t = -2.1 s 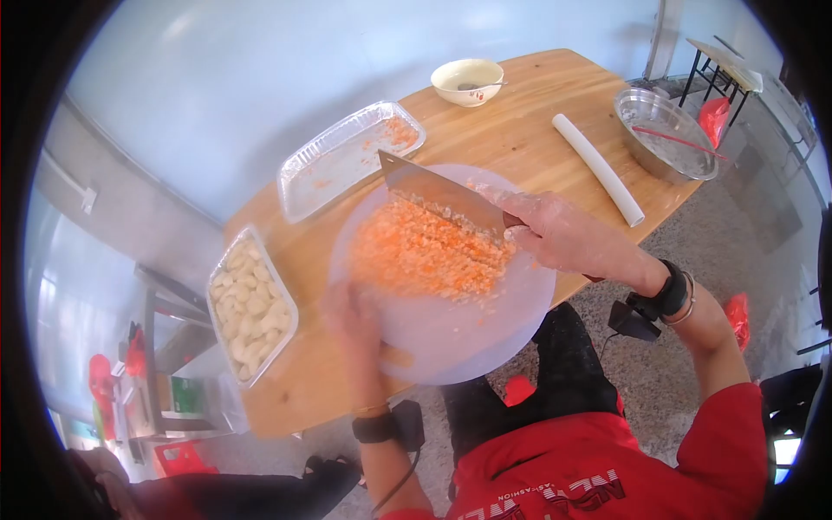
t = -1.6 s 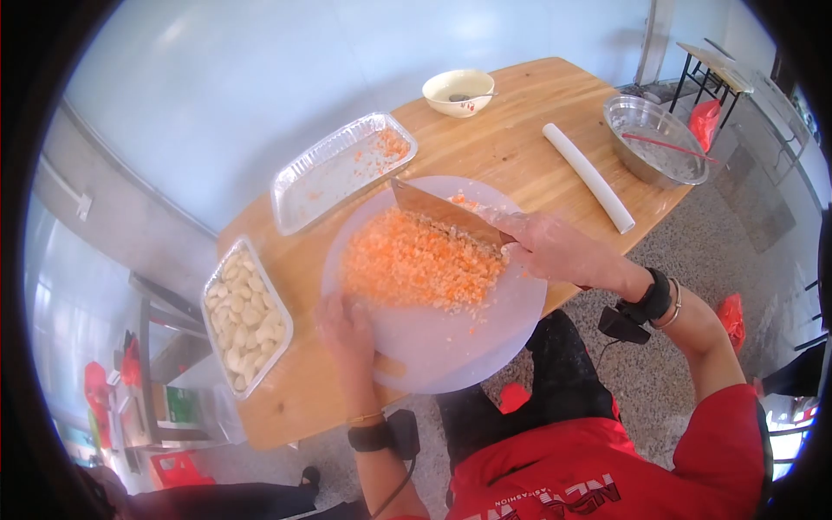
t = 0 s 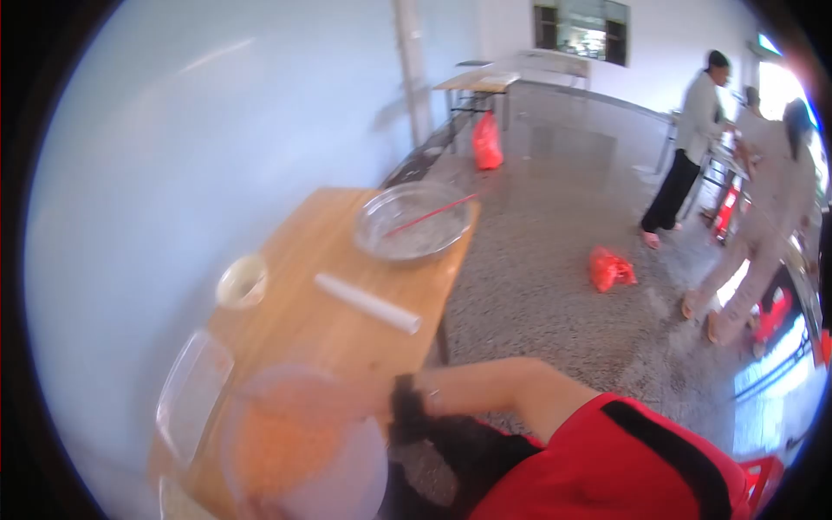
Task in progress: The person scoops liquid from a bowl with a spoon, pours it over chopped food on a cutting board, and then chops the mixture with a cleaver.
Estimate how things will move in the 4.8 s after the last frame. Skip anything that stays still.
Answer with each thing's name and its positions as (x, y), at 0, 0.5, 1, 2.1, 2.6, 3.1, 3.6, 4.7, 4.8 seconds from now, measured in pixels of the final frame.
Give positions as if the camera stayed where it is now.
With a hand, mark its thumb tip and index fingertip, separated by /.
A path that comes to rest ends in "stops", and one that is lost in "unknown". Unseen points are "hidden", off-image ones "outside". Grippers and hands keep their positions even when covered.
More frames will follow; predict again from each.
cleaver with wooden handle: hidden hidden hidden (249, 408) (255, 418) (243, 389) (268, 401) (266, 409) (268, 389)

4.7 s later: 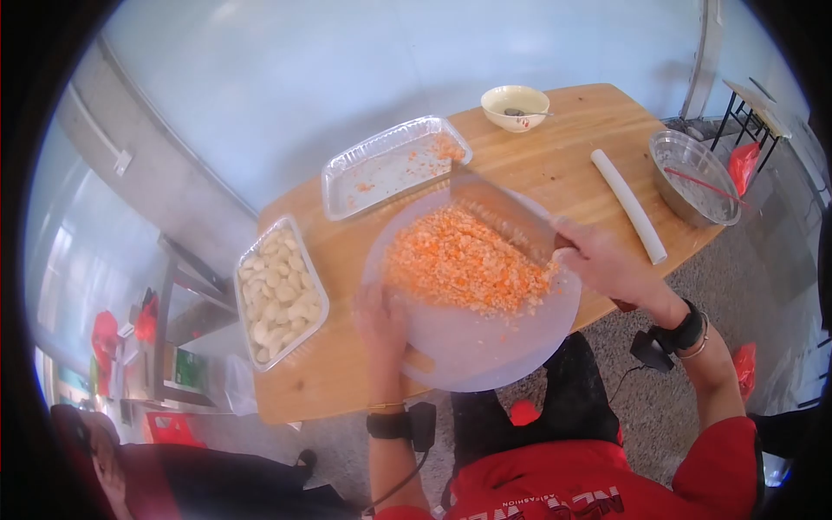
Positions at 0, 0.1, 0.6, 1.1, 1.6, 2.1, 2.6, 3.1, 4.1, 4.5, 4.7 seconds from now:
cleaver with wooden handle: (515, 220) (533, 204) (553, 210) (510, 236) (499, 216) (498, 230) (488, 238) (479, 237) (452, 258) (446, 264) (443, 267)
left hand: (392, 301)/(385, 289) (392, 301)/(385, 289) (391, 300)/(386, 289) (392, 302)/(387, 290) (391, 301)/(384, 289) (395, 299)/(384, 288) (393, 301)/(386, 287) (390, 301)/(385, 289) (394, 298)/(387, 288) (394, 308)/(389, 293) (408, 313)/(407, 296)
right hand: (568, 256)/(552, 236) (581, 246)/(564, 221) (596, 237)/(582, 210) (562, 265)/(548, 246) (552, 257)/(535, 231) (548, 264)/(528, 238) (554, 279)/(532, 242) (541, 284)/(520, 251) (517, 300)/(492, 265) (507, 318)/(481, 286) (501, 326)/(474, 295)

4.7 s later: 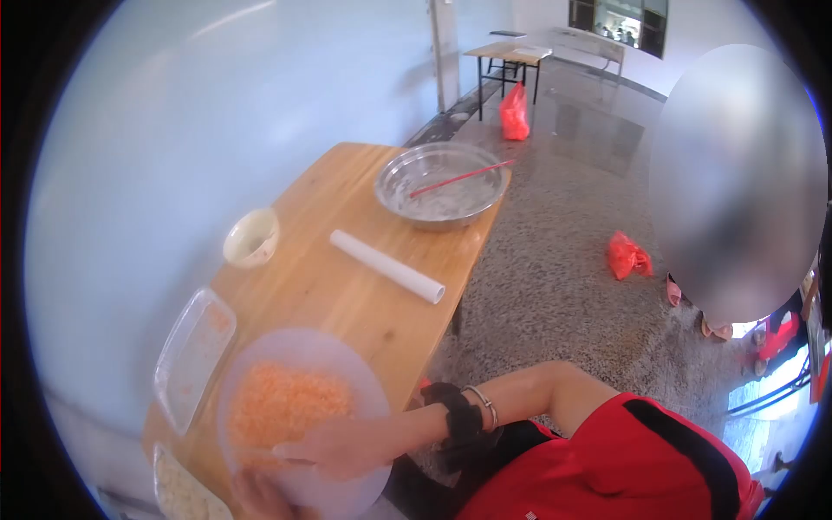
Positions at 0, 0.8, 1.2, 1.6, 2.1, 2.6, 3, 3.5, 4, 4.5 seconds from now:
cleaver with wooden handle: (248, 446) (246, 462) (244, 468) (251, 458) (228, 449) (239, 454) (237, 440) (235, 453) (234, 443) (222, 431)
left hand: (267, 484)/(257, 472) (249, 483)/(236, 475) stops
right hand: (314, 469)/(281, 456) (306, 470)/(277, 449) (303, 477)/(274, 454) (313, 467)/(282, 447) (295, 465)/(263, 441) (297, 469)/(271, 447) (299, 461)/(269, 436) (285, 469)/(260, 445) (278, 460)/(257, 437) (273, 457)/(250, 432)

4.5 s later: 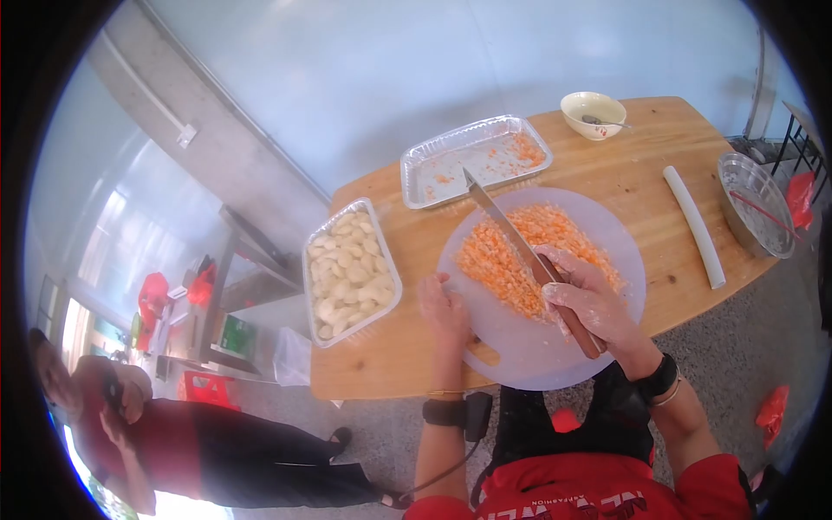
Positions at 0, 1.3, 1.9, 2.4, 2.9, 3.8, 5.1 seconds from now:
cleaver with wooden handle: (512, 235) (527, 236) (541, 231) (553, 224) (550, 235) (556, 229) (529, 229)
right hand: (549, 293)/(534, 257) (559, 285)/(547, 249) (567, 279)/(560, 245) (579, 278)/(569, 243) (575, 277)/(566, 243) (586, 270)/(576, 238) (577, 266)/(558, 237)

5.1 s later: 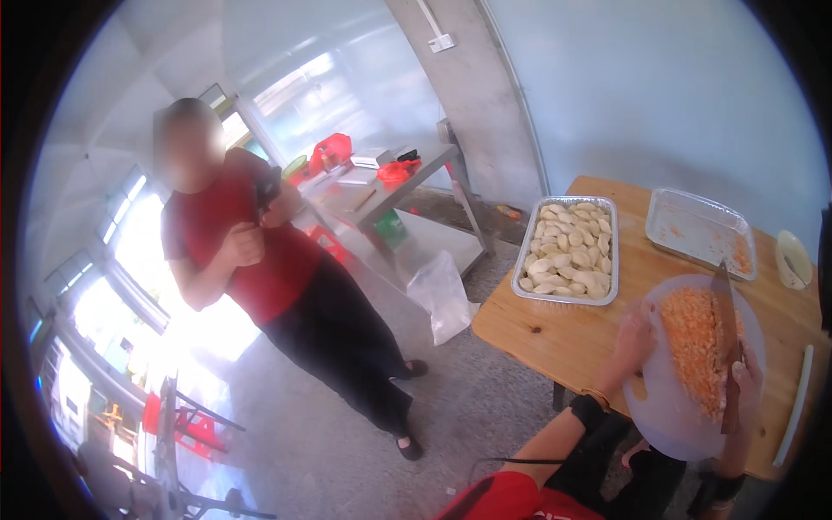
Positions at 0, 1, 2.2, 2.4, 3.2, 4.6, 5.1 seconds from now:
cleaver with wooden handle: (727, 318) (726, 316) (721, 305) (729, 299) (720, 309) stops
right hand: (737, 368)/(736, 339) (732, 349)/(739, 316) (730, 339)/(734, 309) (736, 332)/(740, 300) (734, 340)/(735, 310) stops

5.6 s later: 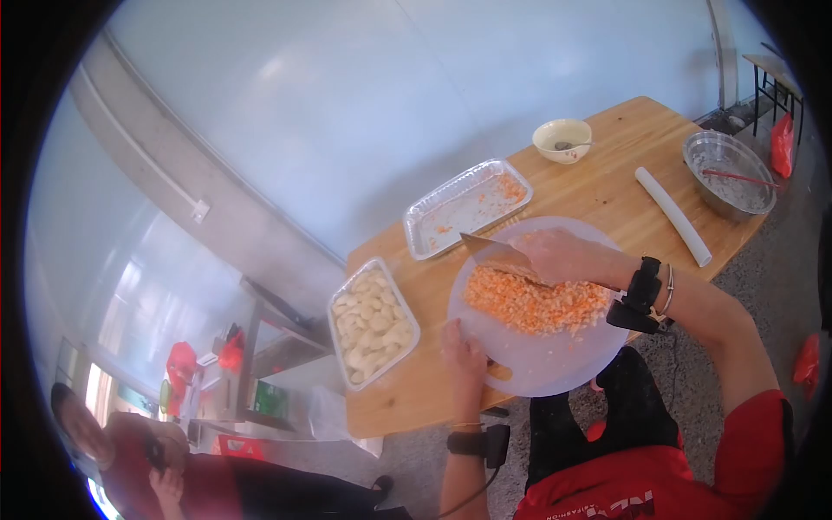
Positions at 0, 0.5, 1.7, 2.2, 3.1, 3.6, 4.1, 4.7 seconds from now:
cleaver with wooden handle: (504, 256) (498, 255) (493, 256) (498, 268) (492, 272) (489, 262) (490, 278) (490, 283)
left hand: (469, 338)/(459, 320) (478, 336)/(476, 320) (463, 342)/(459, 330) (468, 340)/(464, 324) (463, 340)/(461, 325) (451, 336)/(417, 319) (456, 337)/(426, 316) (455, 338)/(427, 316)
right hand: (533, 260)/(517, 245) (531, 265)/(518, 250) (532, 268)/(520, 257) (534, 280)/(523, 269) (529, 279)/(515, 264) (523, 274)/(510, 258) (528, 282)/(512, 267) (524, 284)/(515, 275)

